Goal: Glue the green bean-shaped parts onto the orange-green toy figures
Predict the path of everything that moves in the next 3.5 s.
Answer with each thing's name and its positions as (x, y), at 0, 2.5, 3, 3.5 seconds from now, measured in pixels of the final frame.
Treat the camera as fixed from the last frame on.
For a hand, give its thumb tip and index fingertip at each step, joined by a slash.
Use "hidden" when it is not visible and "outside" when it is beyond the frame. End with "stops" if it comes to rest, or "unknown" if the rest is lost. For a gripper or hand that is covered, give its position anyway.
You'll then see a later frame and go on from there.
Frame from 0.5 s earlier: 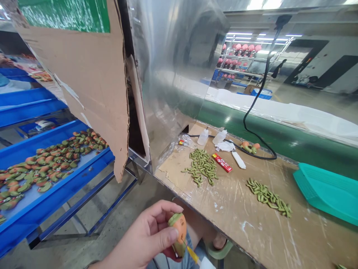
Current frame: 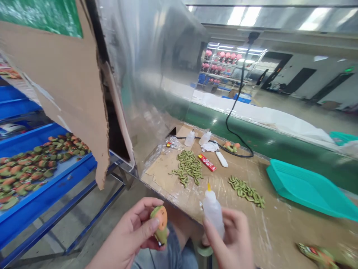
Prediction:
orange-green toy figure: (161, 223) (172, 251) (172, 250) (167, 245)
glue bottle with yellow nozzle: (213, 213) (207, 197) stops
left hand: (163, 215)/(164, 205) outside/(171, 234) (173, 253)/(171, 232) (170, 225)/(169, 225)

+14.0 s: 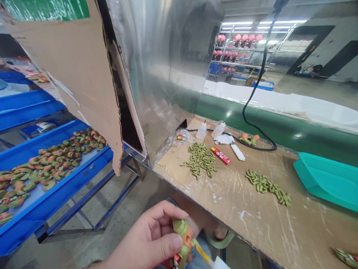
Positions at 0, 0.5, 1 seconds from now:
orange-green toy figure: (182, 241) (178, 234) (176, 214)
green bean-shaped part: (194, 243) (191, 232) (187, 211)
left hand: (182, 239)/(183, 219) (184, 243)/(181, 218) (180, 212)/(176, 203)

